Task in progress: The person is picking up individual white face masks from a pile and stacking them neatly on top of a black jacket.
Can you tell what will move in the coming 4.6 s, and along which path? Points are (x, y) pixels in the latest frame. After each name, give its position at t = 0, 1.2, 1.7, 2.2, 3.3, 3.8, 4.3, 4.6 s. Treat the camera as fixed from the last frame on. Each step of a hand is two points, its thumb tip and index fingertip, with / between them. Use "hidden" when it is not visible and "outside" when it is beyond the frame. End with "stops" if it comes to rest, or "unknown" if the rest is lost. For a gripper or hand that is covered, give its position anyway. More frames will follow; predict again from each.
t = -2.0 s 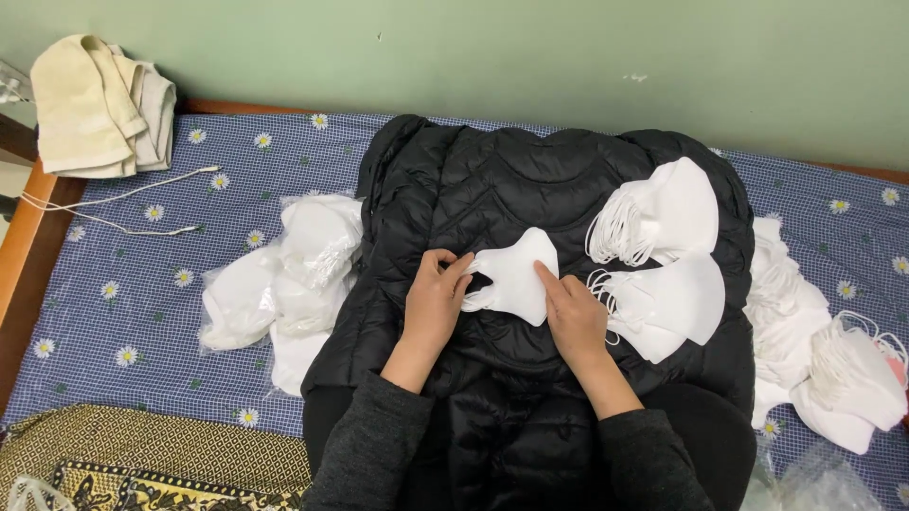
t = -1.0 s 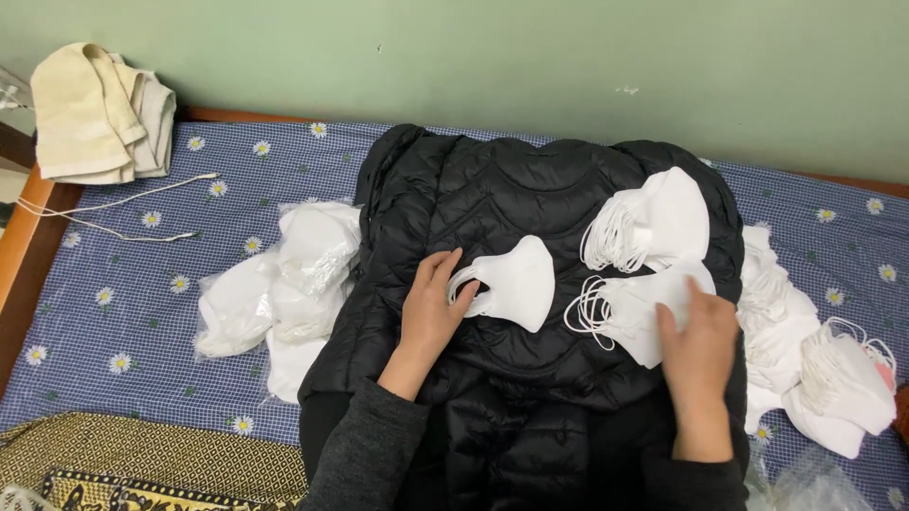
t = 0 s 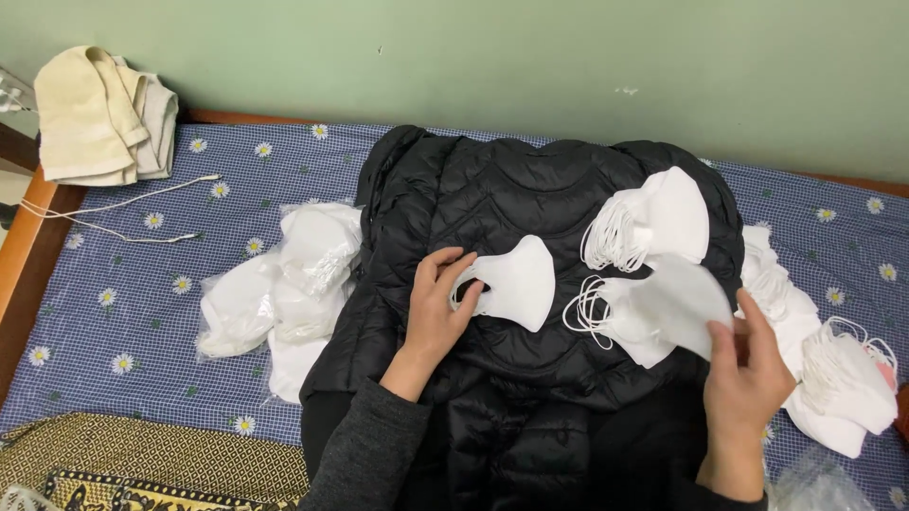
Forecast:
white face mask: (685, 302) (513, 281) (515, 281) (515, 283) (513, 276) stops
white face mask: (642, 326) (642, 326) (642, 326) (642, 326) (652, 309) (665, 308) (560, 338) (539, 307)
left hand: (478, 282)/(474, 254) (467, 279)/(469, 263) (466, 285)/(467, 266) (467, 289)/(468, 270) (475, 283)/(462, 254) (475, 282)/(467, 253) (526, 349)/(528, 294) (488, 302)/(492, 284)
right hand: (719, 322)/(746, 296) (550, 297)/(540, 275) (548, 299)/(535, 277) (554, 301)/(537, 279) (663, 313)/(696, 295) (720, 302)/(717, 288) (611, 326)/(606, 308) (587, 301)/(588, 271)

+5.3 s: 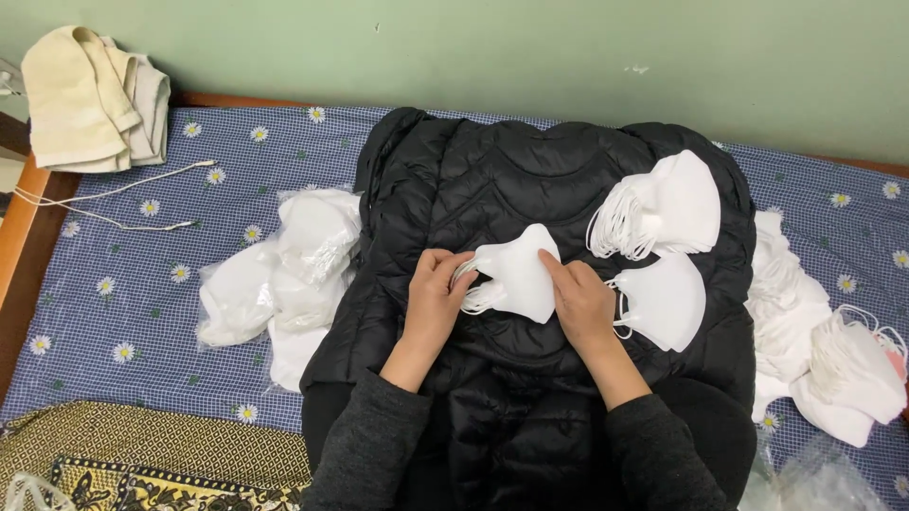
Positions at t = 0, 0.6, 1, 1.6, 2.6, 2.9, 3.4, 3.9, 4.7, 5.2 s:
white face mask: (665, 299) (665, 299) (665, 299) (663, 298) (651, 312) (570, 325) (535, 285) (521, 275) stops
left hand: (473, 274)/(470, 256) (465, 275)/(469, 257) (466, 274)/(467, 254) (478, 276)/(461, 243) (500, 292)/(495, 257) (518, 327)/(527, 289) (477, 282)/(479, 265) (471, 277)/(471, 259) (473, 280)/(466, 249) (478, 276)/(468, 241)
right hand: (560, 270)/(545, 254) (560, 274)/(540, 253) (561, 275)/(539, 252) (675, 306)/(720, 281) (692, 318)/(685, 307) (621, 323)/(612, 304) (578, 289)/(572, 261) (563, 285)/(546, 261) (597, 276)/(592, 254) (670, 300)/(711, 274)

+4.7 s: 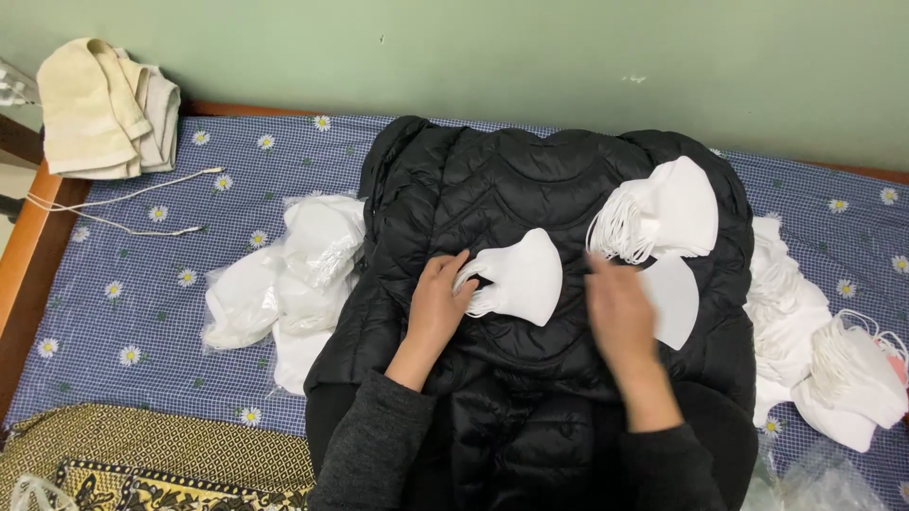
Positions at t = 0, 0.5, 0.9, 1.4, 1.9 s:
white face mask: (670, 299) (658, 299) (599, 325) (536, 290) (518, 276)
left hand: (473, 282)/(465, 252) (477, 277)/(467, 244) (512, 316)/(498, 252) (480, 281)/(479, 260) (472, 279)/(467, 250)
right hand: (594, 278)/(589, 255) (667, 301)/(706, 275) (633, 329)/(622, 314) (582, 299)/(592, 267) (553, 282)/(556, 252)

